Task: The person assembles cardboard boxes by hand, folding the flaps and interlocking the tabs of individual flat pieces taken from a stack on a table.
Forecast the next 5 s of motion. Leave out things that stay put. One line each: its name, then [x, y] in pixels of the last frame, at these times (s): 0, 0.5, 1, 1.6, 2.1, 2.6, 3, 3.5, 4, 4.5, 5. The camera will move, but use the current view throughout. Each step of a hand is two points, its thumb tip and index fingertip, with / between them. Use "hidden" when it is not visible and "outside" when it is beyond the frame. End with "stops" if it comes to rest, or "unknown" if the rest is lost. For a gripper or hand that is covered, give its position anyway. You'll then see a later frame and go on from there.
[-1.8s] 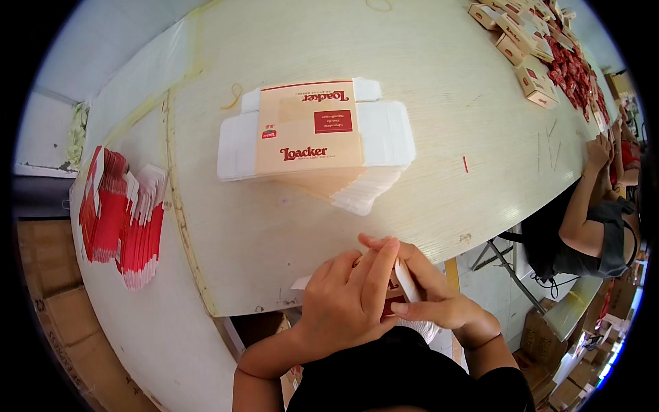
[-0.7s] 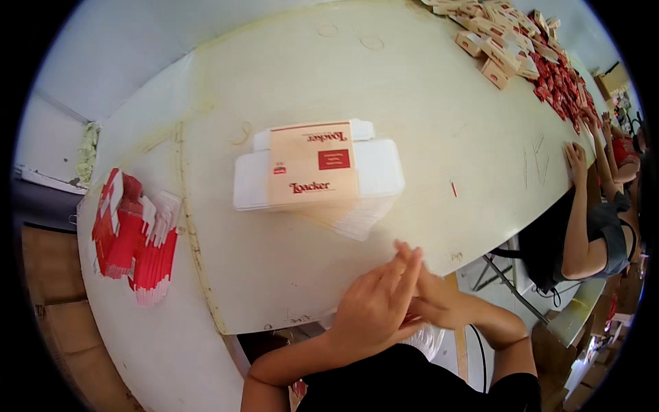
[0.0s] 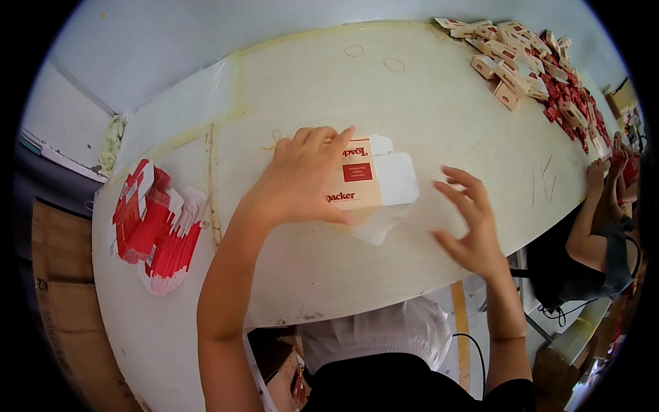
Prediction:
cream Loacker cardboard box: [335, 173] [341, 175] [368, 242] [376, 272] [378, 277] [375, 272] [389, 271] [394, 268] [399, 263] [413, 257] [402, 281]
left hand: [341, 218]/[349, 132] [357, 212]/[361, 129] [396, 250]/[374, 193] [398, 277]/[412, 237] [398, 282]/[400, 236] [402, 280]/[399, 239] [399, 291]/[394, 240] [411, 289]/[399, 245] [414, 279]/[399, 235] [394, 293]/[374, 246] [383, 287]/[381, 242]
right hand: [435, 226]/[440, 184] [386, 218]/[397, 192] [439, 252]/[456, 175] [407, 284]/[407, 214] [419, 272]/[406, 221] [401, 295]/[404, 232] [426, 272]/[411, 235] [413, 287]/[426, 221] [411, 278]/[432, 227] [445, 259]/[460, 214] [419, 263]/[422, 230]

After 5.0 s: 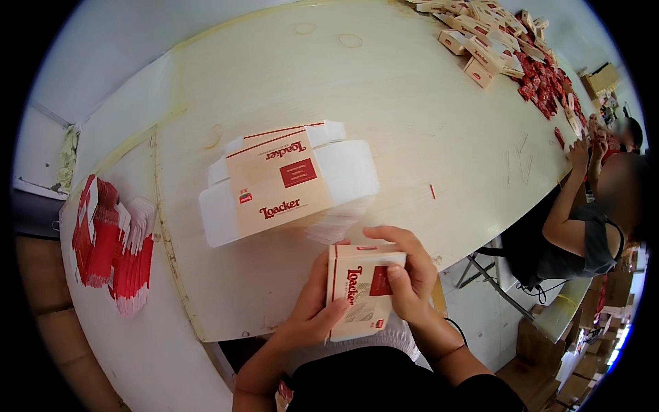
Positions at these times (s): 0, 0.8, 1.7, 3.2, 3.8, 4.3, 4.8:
cream Loacker cardboard box: [362, 290] [359, 303] [357, 292] [347, 302] [349, 287] [349, 297] [367, 284]
left hand: [343, 296]/[338, 243] [337, 294]/[348, 256] [350, 300]/[343, 250] [343, 302]/[343, 265] [357, 288]/[349, 248] [358, 297]/[351, 257] [384, 312]/[362, 251]
right hand: [381, 269]/[381, 233] [399, 282]/[386, 266] [375, 276]/[355, 244] [370, 294]/[350, 241] [381, 268]/[361, 225] [359, 303]/[355, 233] [388, 285]/[373, 229]

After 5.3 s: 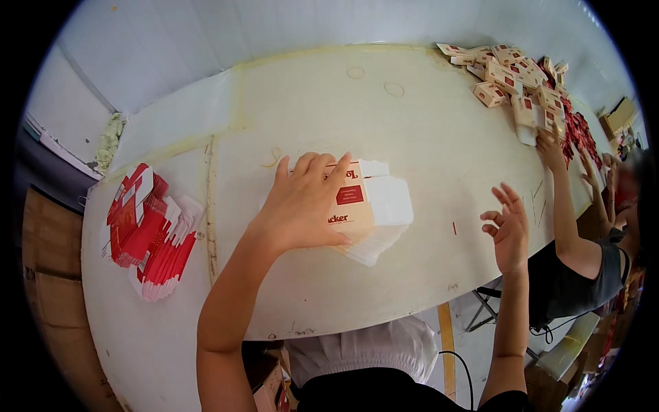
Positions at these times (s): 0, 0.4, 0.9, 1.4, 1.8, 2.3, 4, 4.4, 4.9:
cream Loacker cardboard box: [329, 201] [345, 203] [356, 239] [361, 279] [365, 282] [368, 280] [556, 158] stops
cream Loacker cardboard box: hidden hidden [340, 192] [340, 192] [340, 192] [340, 192] [338, 196] [345, 197] [372, 252]
left hand: [341, 242]/[344, 159] [346, 235]/[351, 146] [359, 251]/[381, 192] [384, 286]/[401, 247] [392, 288]/[397, 247] [396, 293]/[395, 250] [352, 235]/[352, 158] [358, 236]/[367, 151] [392, 262]/[410, 220]
right hand: [506, 207]/[502, 184] [420, 246]/[429, 205] [410, 274]/[404, 240] [395, 282]/[413, 217] [409, 290]/[388, 246] [400, 296]/[397, 248] [382, 232]/[393, 205] [389, 243]/[394, 217] [429, 253]/[441, 202]

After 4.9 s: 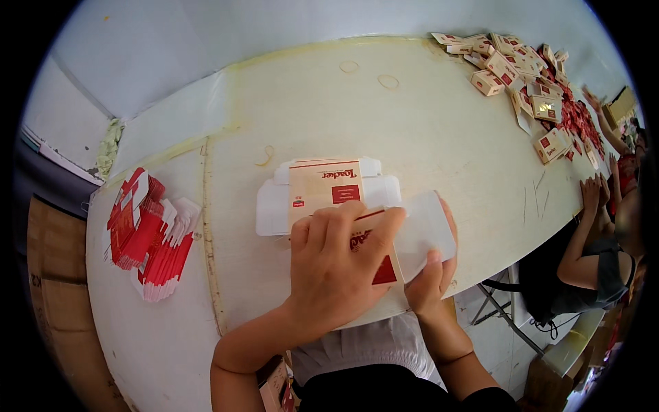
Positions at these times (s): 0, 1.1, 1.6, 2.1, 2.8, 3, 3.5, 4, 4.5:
cream Loacker cardboard box: [357, 250] [363, 274] [373, 278] [453, 234] hidden hidden hidden hidden hidden
cream Loacker cardboard box: [326, 193] [326, 193] [326, 193] [326, 193] [315, 196] [318, 198] [346, 176] [368, 249] [355, 267]
left hand: [383, 259]/[398, 215] [386, 262]/[396, 229] [395, 280]/[395, 246] [345, 246]/[343, 160] [335, 231]/[340, 147] [337, 230]/[344, 148] [345, 218]/[346, 125] [379, 252]/[398, 219] [376, 252]/[397, 212]
right hand: [421, 250]/[433, 195] [406, 266]/[400, 211] [394, 286]/[393, 231] [489, 200]/[468, 191] [441, 201]/[433, 173] [371, 230]/[378, 186] [362, 223]/[367, 193] [407, 254]/[425, 187] [397, 256]/[390, 202]

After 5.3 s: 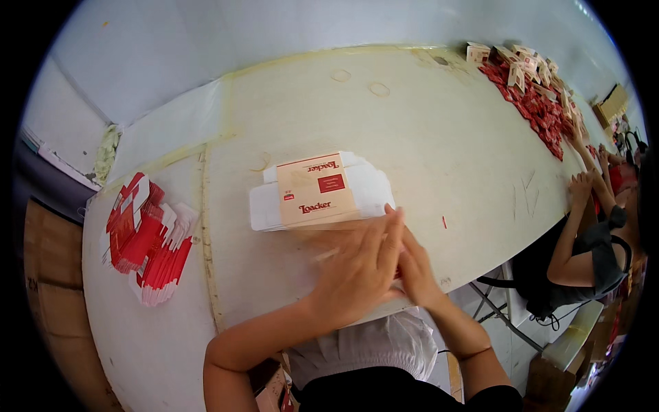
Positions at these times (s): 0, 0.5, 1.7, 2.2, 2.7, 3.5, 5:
cream Loacker cardboard box: [355, 266] [538, 143] stops
cream Loacker cardboard box: [315, 190] [315, 192] [334, 228] [329, 229] [325, 233] [353, 255] [355, 252]
left hand: [396, 275]/[396, 217] [333, 229]/[335, 153] [349, 253]/[350, 173] [339, 231]/[359, 181] [341, 260]/[346, 179] [364, 264]/[387, 214] [372, 265]/[384, 211]
right hand: [405, 237]/[396, 207] [494, 169]/[488, 154] [398, 255]/[392, 227] [393, 249]/[389, 237] [390, 256]/[393, 233] [394, 252]/[423, 172] [375, 266]/[385, 211]

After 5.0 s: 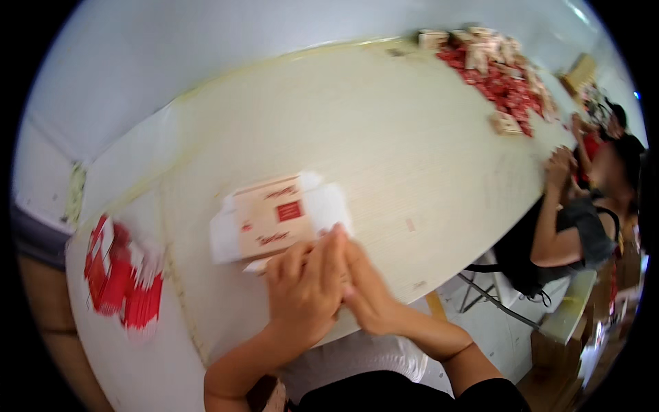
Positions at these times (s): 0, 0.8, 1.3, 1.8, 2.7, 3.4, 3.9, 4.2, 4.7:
cream Loacker cardboard box: [272, 216] [269, 220] [272, 219] [273, 251] [301, 285] [308, 287] [306, 290] [311, 288] [321, 280]
left hand: [333, 283]/[332, 230] [295, 262]/[285, 177] [295, 253]/[284, 172] [304, 262]/[292, 202] [330, 284]/[341, 246] [331, 286]/[342, 249] [339, 286]/[340, 235] [339, 289]/[332, 240] [339, 291]/[332, 252]
right hand: [336, 285]/[336, 228] [389, 210]/[383, 188] [331, 240]/[332, 213] [349, 275]/[357, 211] [355, 265]/[356, 207] [349, 271]/[346, 215] [344, 283]/[335, 218] [351, 273]/[341, 219] [337, 291]/[342, 227]

